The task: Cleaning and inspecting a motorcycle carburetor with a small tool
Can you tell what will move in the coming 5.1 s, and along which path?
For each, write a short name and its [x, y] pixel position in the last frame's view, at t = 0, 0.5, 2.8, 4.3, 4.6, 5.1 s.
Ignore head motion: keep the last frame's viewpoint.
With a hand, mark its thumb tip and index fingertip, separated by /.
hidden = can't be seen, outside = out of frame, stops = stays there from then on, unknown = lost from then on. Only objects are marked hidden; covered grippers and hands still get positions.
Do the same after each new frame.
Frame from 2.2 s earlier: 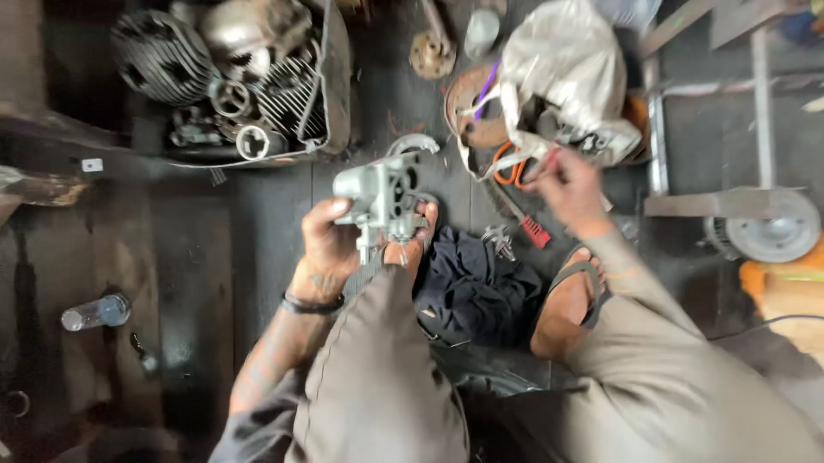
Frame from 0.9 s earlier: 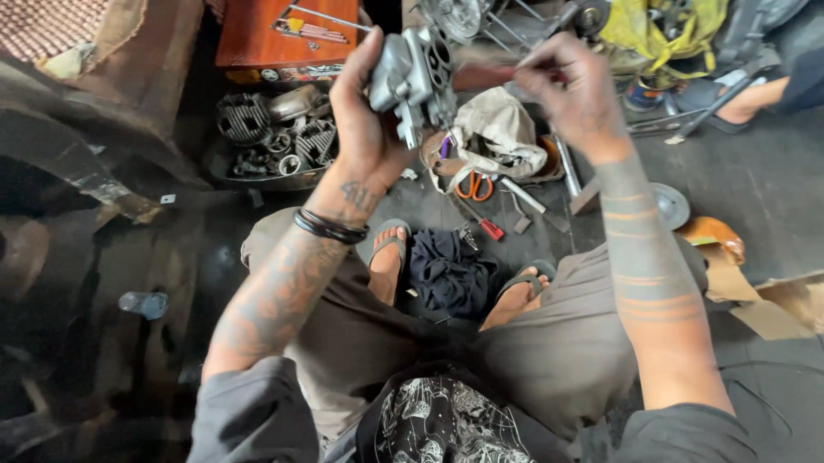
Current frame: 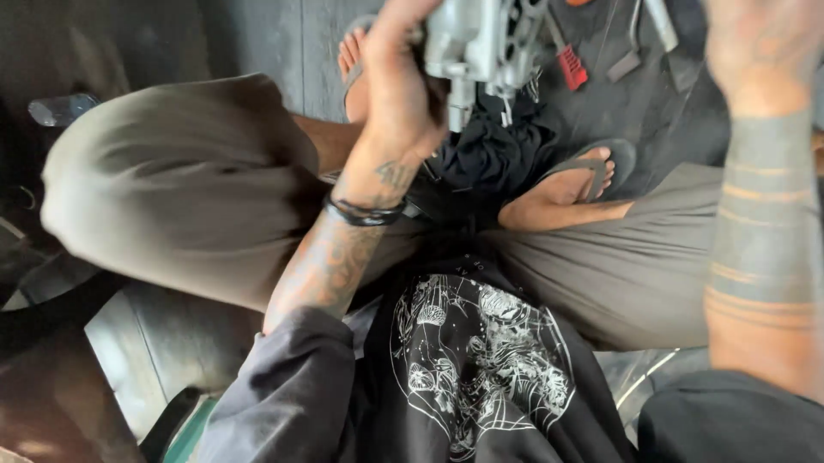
silver carburetor: [479, 39] [410, 109] outside hidden hidden outside
left hand: outside [356, 71]/[361, 101] unknown

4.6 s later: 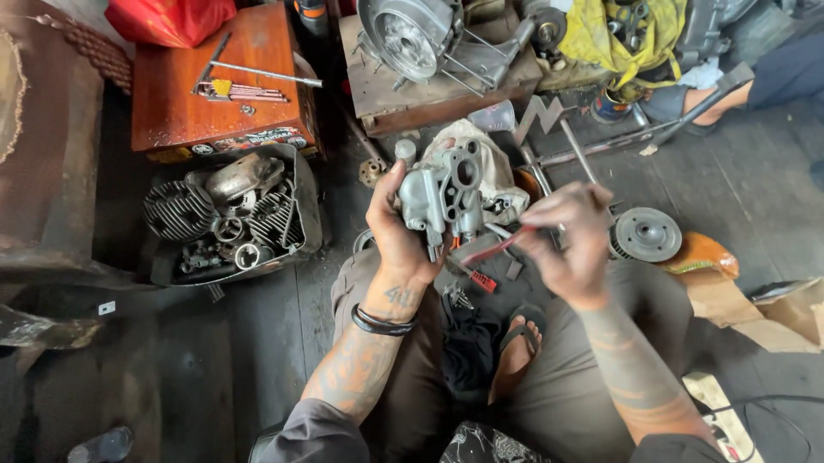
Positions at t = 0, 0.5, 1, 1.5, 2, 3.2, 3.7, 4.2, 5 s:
silver carburetor: [442, 193] [438, 200] [439, 206] [432, 211] [434, 224] [450, 227] [454, 231] [459, 246] [452, 248]
small red-handled brush: [505, 243] [516, 199] [496, 228] [505, 223] [502, 245] [536, 200] [507, 240] [549, 186] [518, 233]
left hand: [400, 143]/[444, 147] [413, 166]/[433, 158] [412, 171]/[427, 175] [402, 170]/[432, 187] [408, 177]/[429, 196] [425, 185]/[452, 202] [428, 185]/[457, 199] [433, 200]/[468, 203] [431, 209]/[453, 195]
right hand: [526, 204]/[536, 204] [519, 198]/[533, 194] [507, 216]/[524, 208] [519, 208]/[535, 203] [505, 232]/[514, 225] [534, 203]/[547, 197] [523, 216]/[532, 214] [559, 191]/[562, 193] [536, 212]/[545, 208]

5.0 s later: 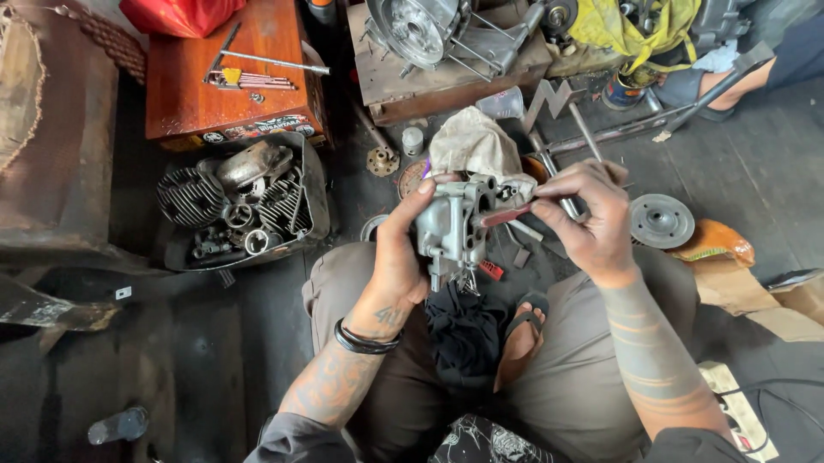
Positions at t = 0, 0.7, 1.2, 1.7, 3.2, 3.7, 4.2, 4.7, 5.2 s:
silver carburetor: [452, 226] [455, 224] [452, 228] [450, 220] [449, 215] [440, 216] [449, 217] [456, 211] [460, 211]
small red-handled brush: [519, 212] [535, 192] [520, 203] [540, 168] [492, 252] [518, 206] [502, 232] [518, 214] [534, 195]
left hand: [430, 186]/[453, 174] [423, 184]/[454, 175] [423, 186]/[461, 175] [424, 168]/[460, 178] [423, 172]/[456, 173] [406, 162]/[444, 174] [425, 172]/[456, 186] [451, 189]/[441, 183] [474, 200]/[445, 176]
right hand: [537, 191]/[546, 187] [542, 183]/[552, 181] [543, 179]/[549, 180] [539, 175]/[543, 170] [510, 222]/[522, 216] [528, 197]/[535, 194] [512, 223]/[523, 214] [531, 202]/[540, 195] [540, 189]/[553, 188]

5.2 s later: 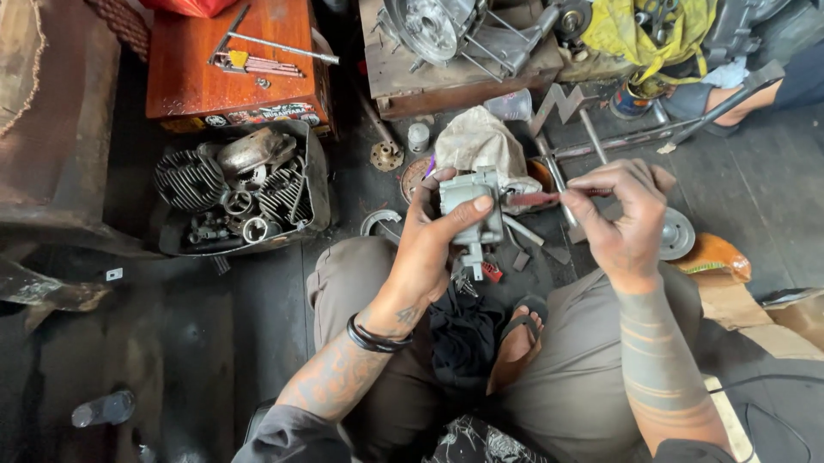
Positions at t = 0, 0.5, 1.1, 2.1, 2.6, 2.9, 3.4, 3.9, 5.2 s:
silver carburetor: [471, 211] [467, 212] [461, 213] [445, 206] [446, 198] [450, 197] [453, 193] [452, 190] [449, 181]
small red-handled brush: [547, 198] [527, 221] [524, 228] [550, 190] [507, 230] [536, 213] [533, 200] [503, 225] [511, 226]
left hand: [489, 200]/[456, 174] [476, 185]/[463, 178] [446, 172]/[457, 203] [409, 165]/[446, 188] [413, 161]/[456, 181] [416, 160]/[456, 176] [409, 162]/[460, 182] [410, 159]/[454, 180] [409, 166]/[471, 184]
right hand: [554, 192]/[568, 192] [544, 209]/[554, 207] [538, 212]/[550, 207] [555, 188]/[567, 185] [530, 211]/[550, 208] [552, 201]/[571, 200] [539, 200]/[555, 195] [527, 210]/[539, 206] [538, 205]/[549, 206]

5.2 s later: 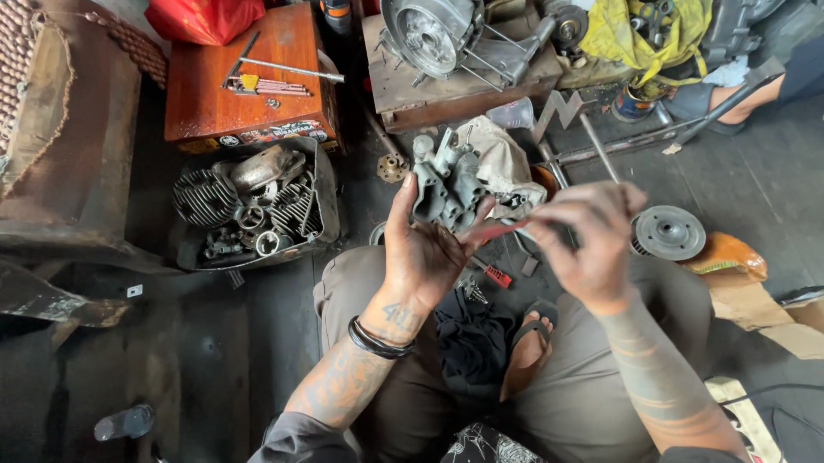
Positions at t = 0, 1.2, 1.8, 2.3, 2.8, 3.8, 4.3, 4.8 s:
silver carburetor: [447, 186] [468, 200] [470, 201] [450, 191] [438, 178] [439, 181] [454, 186] [475, 197]
small red-handled brush: [509, 228] [559, 176] [546, 187] [509, 209] [504, 217] [515, 214] [528, 214] [554, 188]
left hand: [408, 173]/[470, 189] [436, 185]/[457, 183] [449, 196]/[469, 185] [446, 194]/[446, 181] [416, 178]/[436, 174] [393, 178]/[444, 174] [421, 181]/[451, 177] [460, 199]/[471, 183]
right hand: [534, 206]/[545, 206] [579, 185]/[589, 182] [568, 191]/[575, 190] [529, 229]/[523, 223] [522, 237]/[517, 234] [531, 215]/[524, 210] [544, 212]/[541, 207] [575, 188]/[573, 184]

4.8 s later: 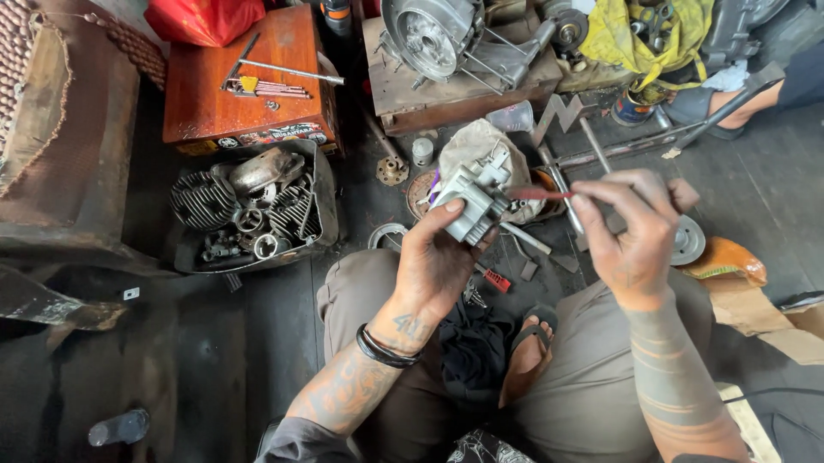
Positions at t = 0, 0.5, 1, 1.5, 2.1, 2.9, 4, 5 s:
silver carburetor: [472, 203] [468, 206] [462, 208] [467, 211] [477, 215] [491, 215] [476, 224] [511, 286]
small red-handled brush: [551, 195] [542, 206] [536, 214] [567, 186] [584, 182] [574, 183] [584, 204] [574, 258]
left hand: [457, 205]/[468, 190] [454, 200]/[469, 199] [429, 194]/[466, 198] [427, 199]/[475, 202] [439, 198]/[488, 203] [456, 194]/[502, 213] [432, 194]/[498, 216] [511, 339]/[489, 219]
right hand: [572, 196]/[571, 192] [561, 201]/[557, 199] [554, 210]/[552, 199] [572, 194]/[570, 185] [596, 189]/[590, 182] [600, 183]/[597, 178] [604, 197]/[597, 190] [577, 226]/[564, 227]

